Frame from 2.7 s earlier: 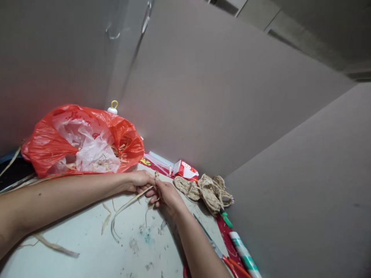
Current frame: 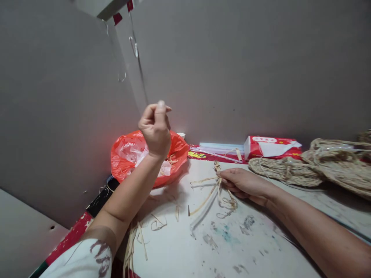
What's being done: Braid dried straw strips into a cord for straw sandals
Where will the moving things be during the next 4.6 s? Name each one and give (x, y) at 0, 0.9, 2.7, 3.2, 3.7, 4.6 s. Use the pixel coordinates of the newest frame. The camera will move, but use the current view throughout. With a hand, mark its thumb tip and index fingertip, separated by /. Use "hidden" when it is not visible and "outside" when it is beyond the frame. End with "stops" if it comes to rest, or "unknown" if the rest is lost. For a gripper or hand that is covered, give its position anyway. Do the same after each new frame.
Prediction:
thin dried straw strip: hidden (105, 217) (97, 210) (88, 212) (86, 248) (194, 187)
left hand: (160, 101)/(168, 107) (154, 181)/(142, 188) (100, 219)/(96, 220) (87, 220)/(96, 217) (130, 205)/(136, 203) (211, 182)/(206, 178)

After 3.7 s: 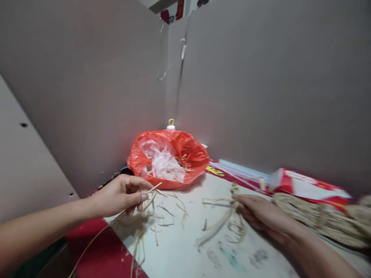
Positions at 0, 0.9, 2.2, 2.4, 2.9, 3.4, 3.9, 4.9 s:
braided straw cord: (235, 202) (240, 198) (240, 197) (240, 197) (236, 195) (235, 195) (237, 198) (239, 196)
thin dried straw strip: (115, 219) (210, 199) (205, 204) hidden hidden hidden hidden hidden
left hand: (153, 196)/(155, 195) (228, 199)/(225, 194) (238, 188)/(229, 186) (240, 198)/(240, 203) (233, 194)/(229, 197) (229, 195)/(227, 197) (233, 200)/(235, 203) (238, 197)/(235, 199)
right hand: (231, 194)/(246, 207) (236, 190)/(250, 205) (235, 189)/(254, 205) (235, 189)/(252, 204) (234, 189)/(244, 203) (230, 192)/(242, 205) (232, 194)/(248, 204) (235, 195)/(242, 204)

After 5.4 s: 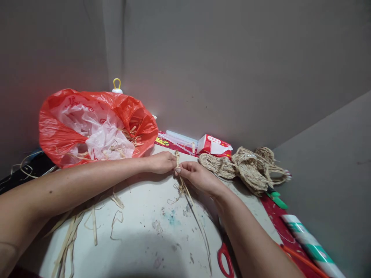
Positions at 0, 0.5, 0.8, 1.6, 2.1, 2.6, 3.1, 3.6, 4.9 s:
left hand: (174, 166)/(174, 173) (181, 168)/(177, 171) (181, 167)/(178, 172) (177, 168)/(173, 168) (176, 165)/(173, 166) (178, 164)/(173, 168) (182, 164)/(172, 165) (174, 170)/(175, 176) (159, 155)/(157, 160)
right hand: (174, 170)/(178, 176) (180, 171)/(183, 178) (186, 169)/(186, 176) (162, 189)/(170, 201) (175, 160)/(174, 168) (172, 161)/(174, 170) (173, 162)/(180, 168) (170, 164)/(178, 171) (170, 166)/(177, 169)

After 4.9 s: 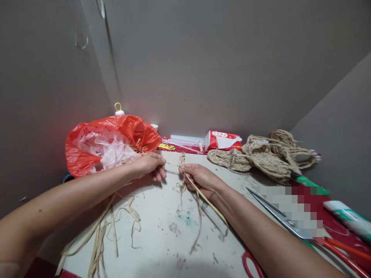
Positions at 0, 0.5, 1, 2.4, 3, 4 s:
flat dried straw strip: (131, 211) (131, 211) (127, 213) hidden (163, 196) (173, 185)
left hand: (166, 162)/(164, 166) (119, 157)/(119, 160) (109, 210)/(102, 212) (174, 170)/(177, 173) (180, 170)/(179, 169) (178, 169)/(179, 173)

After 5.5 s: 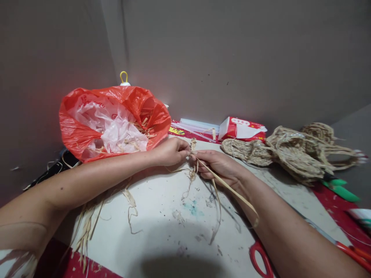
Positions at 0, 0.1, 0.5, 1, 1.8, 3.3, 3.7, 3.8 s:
left hand: (190, 154)/(188, 160) (189, 153)/(186, 159) (185, 156)/(183, 157) (192, 149)/(190, 154) (193, 156)/(188, 158) (196, 159)/(193, 159) (195, 156)/(190, 157) (192, 153)/(185, 154)
right hand: (189, 155)/(195, 159) (189, 155)/(195, 159) (190, 157)/(196, 159) (190, 154)/(198, 159) (192, 158)/(195, 168) (191, 165)/(190, 164) (161, 198)/(171, 211) (189, 155)/(194, 173)

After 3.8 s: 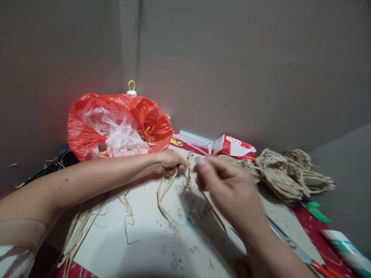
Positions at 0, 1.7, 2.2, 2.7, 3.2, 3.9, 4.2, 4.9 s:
left hand: (192, 166)/(185, 166) (185, 170)/(182, 171) (183, 185)/(183, 187) (183, 167)/(177, 175) (191, 167)/(194, 172) (187, 170)/(186, 177) (191, 172)/(187, 175) (190, 174)/(187, 176)
right hand: (192, 168)/(195, 186) (184, 170)/(191, 176) (181, 168)/(191, 177) (188, 165)/(196, 171) (190, 166)/(195, 173) (186, 172)/(190, 180) (188, 175)/(190, 182) (193, 171)/(198, 180)

